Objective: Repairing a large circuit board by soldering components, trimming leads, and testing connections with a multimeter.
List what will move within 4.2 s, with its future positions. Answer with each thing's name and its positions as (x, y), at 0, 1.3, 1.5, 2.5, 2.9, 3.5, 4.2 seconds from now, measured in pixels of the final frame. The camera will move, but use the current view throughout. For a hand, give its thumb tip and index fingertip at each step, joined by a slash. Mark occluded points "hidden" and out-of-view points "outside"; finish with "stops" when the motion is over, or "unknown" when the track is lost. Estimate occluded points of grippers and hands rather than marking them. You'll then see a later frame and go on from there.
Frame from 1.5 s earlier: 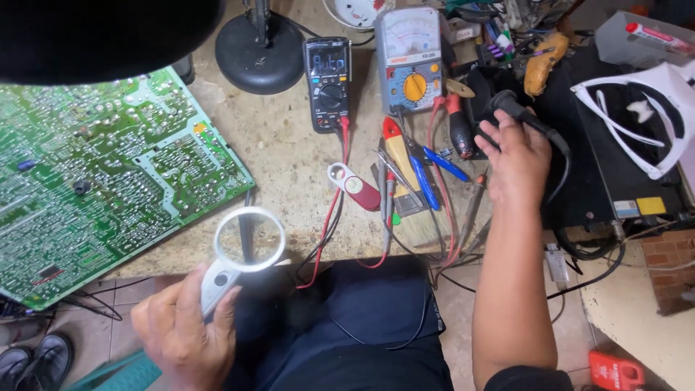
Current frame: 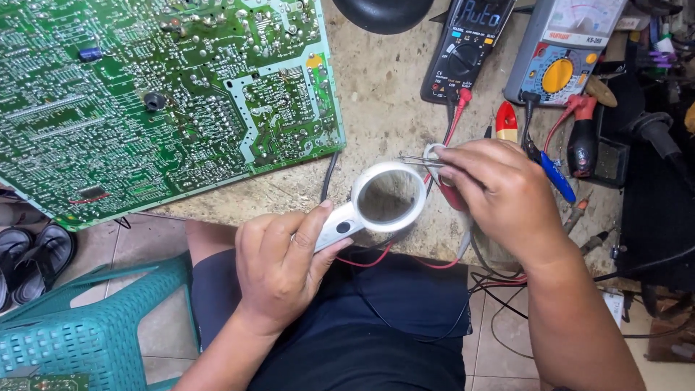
white magnifying glass: (367, 210) (368, 209) (359, 216) (228, 213) (191, 208) (91, 187) (218, 136)
metal tweezers: (428, 163) (404, 151) (405, 153) (382, 195) (360, 214) (298, 209) hidden
left hand: (344, 242)/(325, 206) (342, 242)/(324, 206) (331, 254)/(312, 215) (337, 203)/(296, 224) (311, 213)/(267, 225) (231, 198)/(178, 210) (193, 181)/(129, 135)
right hand: (442, 172)/(442, 154) (428, 153)/(412, 144) (429, 156)/(413, 148) (408, 213)/(394, 200) (377, 242)/(365, 220) (295, 229)/(288, 213) (276, 122)/(289, 127)

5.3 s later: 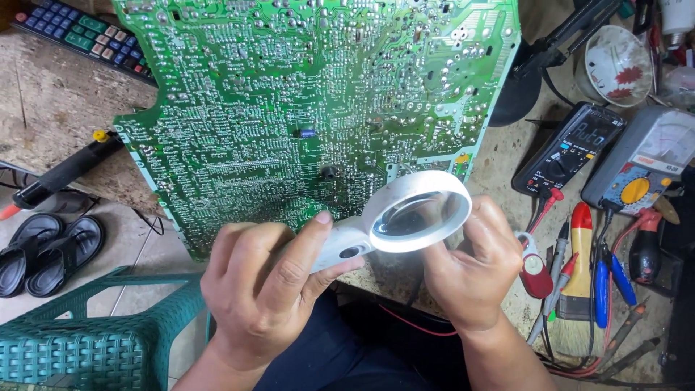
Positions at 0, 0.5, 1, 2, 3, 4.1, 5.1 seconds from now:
white magnifying glass: (389, 225) (405, 279) (543, 289) (592, 325) (529, 296) (581, 286) (559, 270)
metal tweezers: (426, 204) (524, 199) (571, 271) (497, 315) (609, 273) stops
thin copper wire: hidden hidden hidden hidden (393, 326) (300, 270) hidden
left hand: (355, 264)/(323, 221) (391, 317)/(361, 272) (530, 327)/(514, 293) (441, 298)/(439, 296) (437, 355)/(436, 342) (310, 300)/(313, 294) (434, 312)/(429, 296)
right hand: (426, 204)/(435, 217) (535, 223)/(544, 212) (610, 313)/(610, 298) (544, 348)/(545, 333) (525, 334)/(513, 303) (593, 371)/(601, 370) outside

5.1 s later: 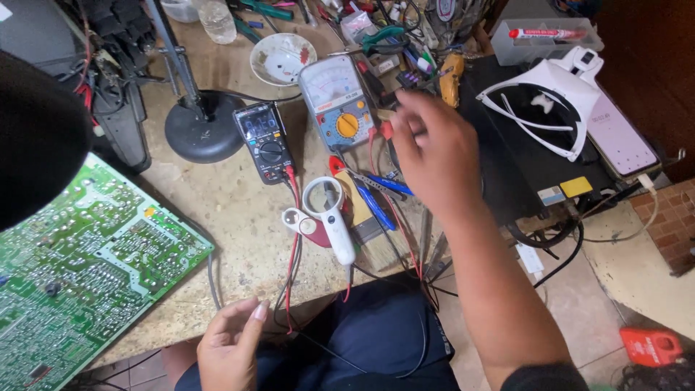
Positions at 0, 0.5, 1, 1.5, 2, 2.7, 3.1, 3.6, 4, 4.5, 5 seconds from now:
teal-handled needle-nose pliers: (380, 40) (346, 106) (304, 190) (249, 298) (254, 299) (259, 300) (262, 301) (275, 301) (355, 237) (406, 191) (404, 191)
thin copper wire: hidden hidden (130, 363) (117, 369) (113, 372) (114, 373) (121, 373) (135, 360) hidden hidden hidden
left hand: (263, 310)/(254, 302) (200, 310)/(189, 306) (177, 319)/(162, 316) (176, 322)/(163, 322) (177, 324)/(163, 324) (181, 325)/(163, 325) (182, 322)/(173, 320) (199, 315)/(189, 310) (234, 289)/(222, 292) (257, 244)/(249, 243) (115, 323)/(101, 323)
right hand: (402, 118)/(400, 94) (394, 41)/(399, 40) unknown

